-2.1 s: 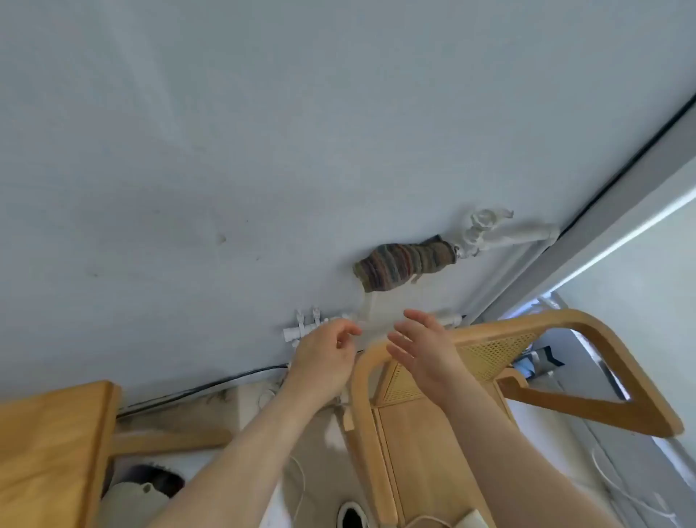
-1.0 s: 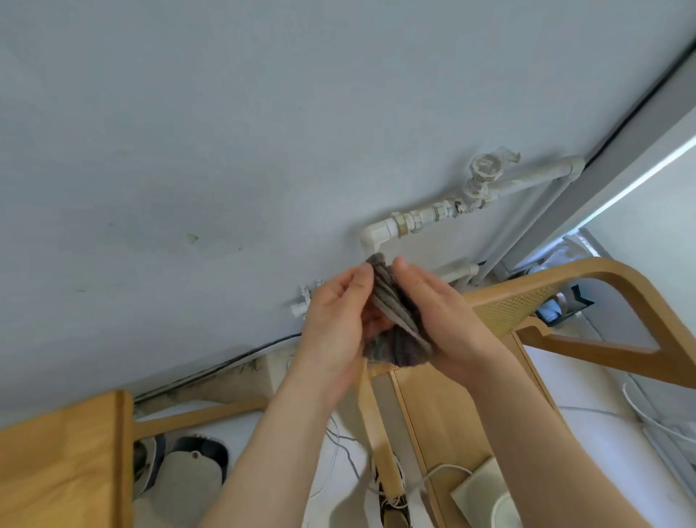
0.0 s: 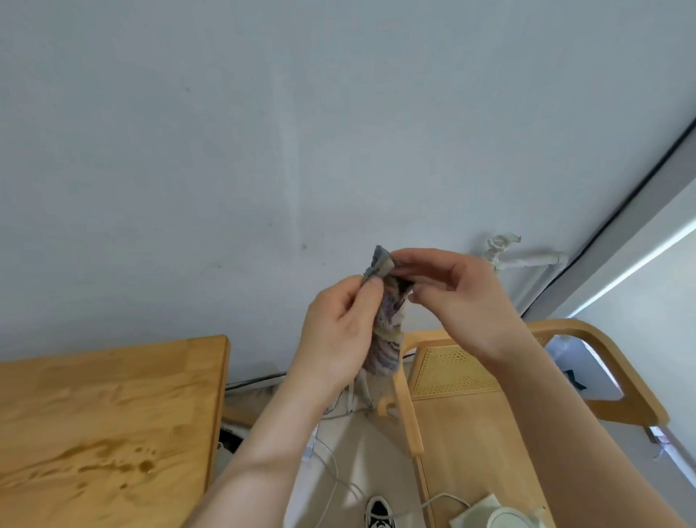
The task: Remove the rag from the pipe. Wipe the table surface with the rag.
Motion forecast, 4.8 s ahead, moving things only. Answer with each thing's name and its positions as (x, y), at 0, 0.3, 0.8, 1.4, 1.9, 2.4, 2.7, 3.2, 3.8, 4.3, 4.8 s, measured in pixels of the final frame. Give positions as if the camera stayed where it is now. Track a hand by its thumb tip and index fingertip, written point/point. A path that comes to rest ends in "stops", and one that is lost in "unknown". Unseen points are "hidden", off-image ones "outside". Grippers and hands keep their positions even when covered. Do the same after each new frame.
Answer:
striped gray rag: (386, 312) (372, 409) (373, 327) (209, 465) outside outside outside outside outside outside outside
left hand: (377, 272)/(380, 314) (377, 270)/(409, 309) (355, 316)/(360, 330) (192, 422)/(194, 431) outside outside outside outside outside outside outside
right hand: (413, 289)/(388, 260) (380, 279)/(373, 294) (373, 258)/(381, 248) (213, 445)/(232, 408) outside outside outside outside outside outside outside

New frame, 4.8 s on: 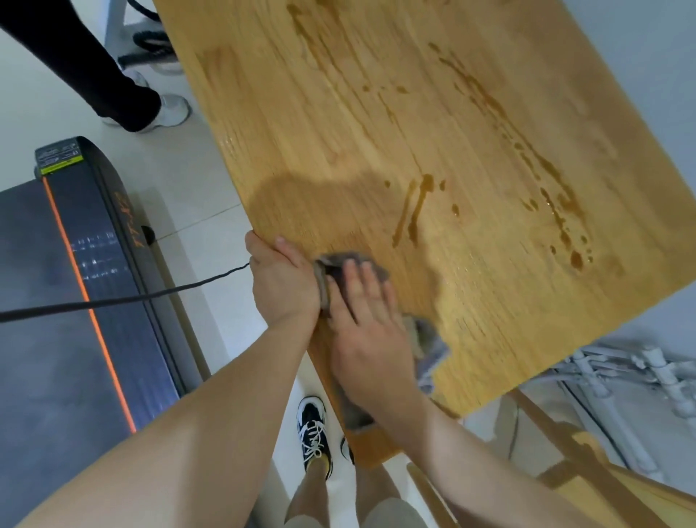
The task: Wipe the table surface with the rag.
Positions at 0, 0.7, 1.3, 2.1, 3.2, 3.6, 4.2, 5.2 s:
striped gray rag: (375, 332) (456, 271) (452, 319) (426, 253) (320, 231) (326, 170) (335, 214) (425, 257)
left hand: (272, 239)/(256, 237) (276, 237)/(264, 234) (274, 237)/(263, 234) (273, 238)/(265, 227) (231, 148)/(236, 157) (229, 148)/(233, 160) (232, 144)/(234, 161) (230, 142)/(229, 164)
right hand: (354, 311)/(349, 276) (440, 256)/(441, 220) (430, 298)/(435, 260) (398, 244)/(387, 211) (284, 203)/(296, 177) (295, 136)/(312, 116) (310, 192)/(306, 172) (400, 239)/(390, 210)

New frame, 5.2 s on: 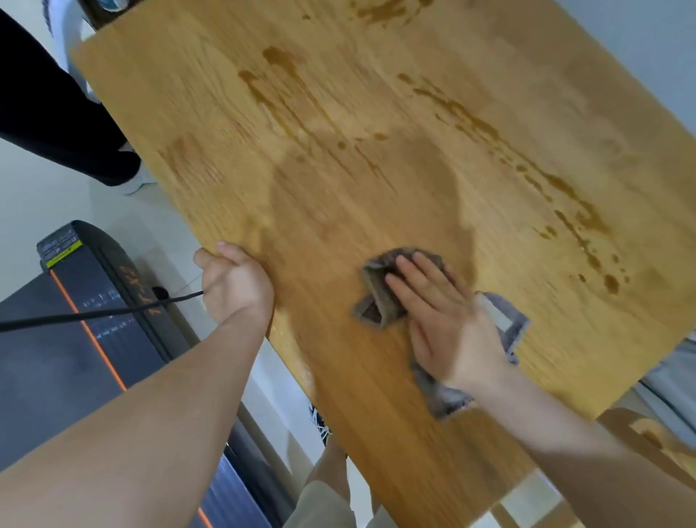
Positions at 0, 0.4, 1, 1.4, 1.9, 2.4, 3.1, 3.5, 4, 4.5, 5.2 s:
striped gray rag: (440, 324) (370, 319) (403, 253) (370, 263) (377, 228) (370, 192) (264, 212) (267, 193) (252, 192) (209, 149) (219, 147)
left hand: (212, 245)/(217, 258) (209, 247)/(215, 257) (215, 245)/(220, 251) (216, 246)/(219, 247) (205, 216)/(207, 215) (186, 186)/(180, 197) (175, 189)/(179, 202) (177, 188)/(184, 201) (181, 183)/(184, 181) (121, 109)/(139, 128) (126, 110)/(137, 125)
right hand: (410, 309)/(392, 275) (343, 310)/(322, 278) (378, 238)/(371, 204) (337, 243)/(335, 214) (349, 198)/(359, 169) (341, 163)/(360, 133) (224, 196)/(221, 175) (222, 177)/(225, 156) (219, 179)/(215, 161) (180, 130)/(180, 108) (192, 131)/(192, 122)

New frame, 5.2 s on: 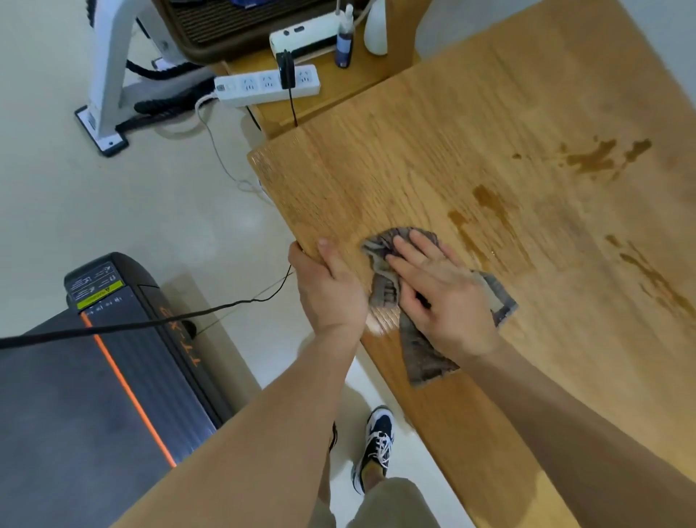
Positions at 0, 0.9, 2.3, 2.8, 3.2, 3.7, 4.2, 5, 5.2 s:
striped gray rag: (433, 302) (528, 301) (447, 192) (427, 152) (378, 206) (406, 208) (485, 226) (528, 194) (451, 152)
left hand: (319, 237)/(306, 238) (320, 237)/(307, 242) (284, 156)/(264, 154) (253, 140)/(276, 155) (255, 136)/(275, 150) (255, 126)/(269, 149) (382, 114)/(356, 97) (413, 103)/(382, 80) (407, 106)/(382, 90)
right hand: (400, 277)/(388, 256) (506, 278)/(501, 243) (423, 159)/(427, 136) (405, 117)/(418, 94) (352, 188)/(346, 157) (382, 180)/(389, 151) (475, 189)/(485, 169) (528, 157)/(559, 153) (438, 113)/(452, 99)

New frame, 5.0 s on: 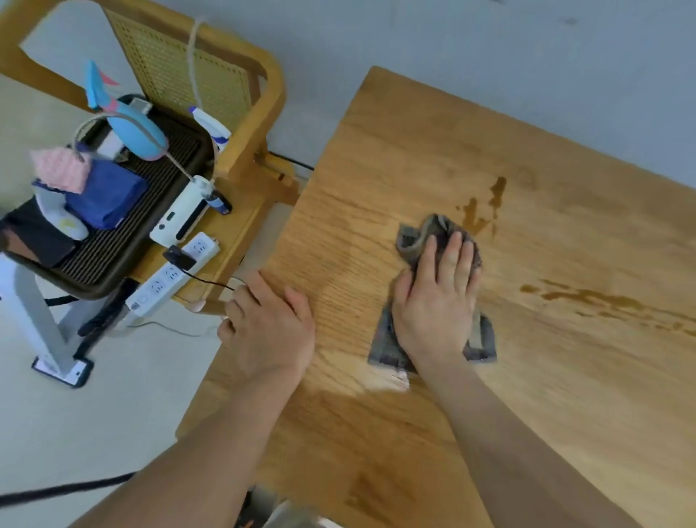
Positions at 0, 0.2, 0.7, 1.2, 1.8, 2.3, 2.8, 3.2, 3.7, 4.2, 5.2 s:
striped gray rag: (432, 296) (344, 306) (366, 320) (372, 289) (411, 267) (427, 277) (499, 279) (474, 276) (434, 270) (387, 216) (399, 225)
left hand: (287, 290)/(251, 278) (284, 293)/(257, 282) (294, 194)/(302, 224) (293, 194)/(301, 225) (295, 193)/(301, 221) (294, 195)/(300, 222) (297, 196)/(297, 220) (299, 197)/(300, 218) (300, 197)/(305, 210) (297, 197)/(304, 213) (328, 144)/(328, 165)
right hand: (410, 269)/(435, 241) (312, 287)/(318, 255) (332, 299)/(331, 266) (343, 270)/(342, 240) (392, 243)/(397, 219) (413, 250)/(419, 228) (493, 251)/(517, 229) (454, 242)/(468, 221) (423, 233)/(440, 212) (374, 179)/(395, 159) (393, 197)/(398, 174)

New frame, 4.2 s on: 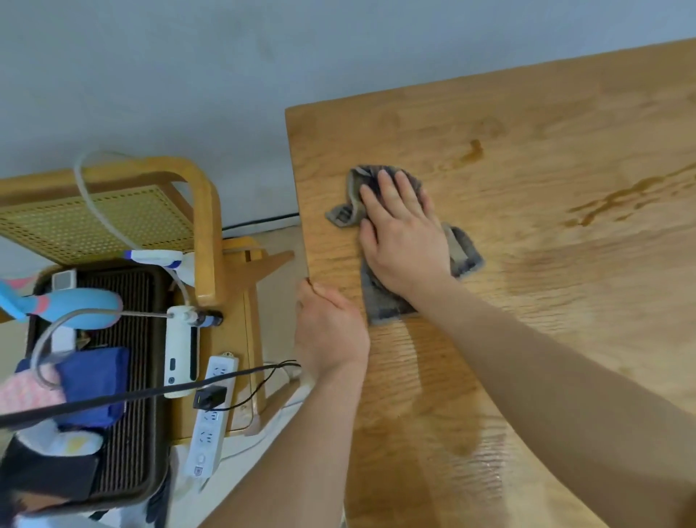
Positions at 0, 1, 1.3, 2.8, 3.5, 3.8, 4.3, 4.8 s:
striped gray rag: (399, 243) (415, 244) (494, 199) (345, 152) (383, 170) (485, 146) (481, 210) (493, 253)
left hand: (309, 283)/(321, 290) (302, 214)/(313, 231) (300, 215)/(304, 232) (305, 213)/(307, 221) (305, 214)/(306, 225) (305, 213)/(308, 228) (304, 214)/(304, 230) (360, 247)/(333, 207)
right hand: (367, 218)/(370, 186) (394, 222)/(380, 196) (481, 168)/(481, 147) (311, 125)/(304, 107) (351, 149)/(339, 125) (462, 117)/(472, 88) (456, 184)/(458, 157) (466, 224)/(469, 190)

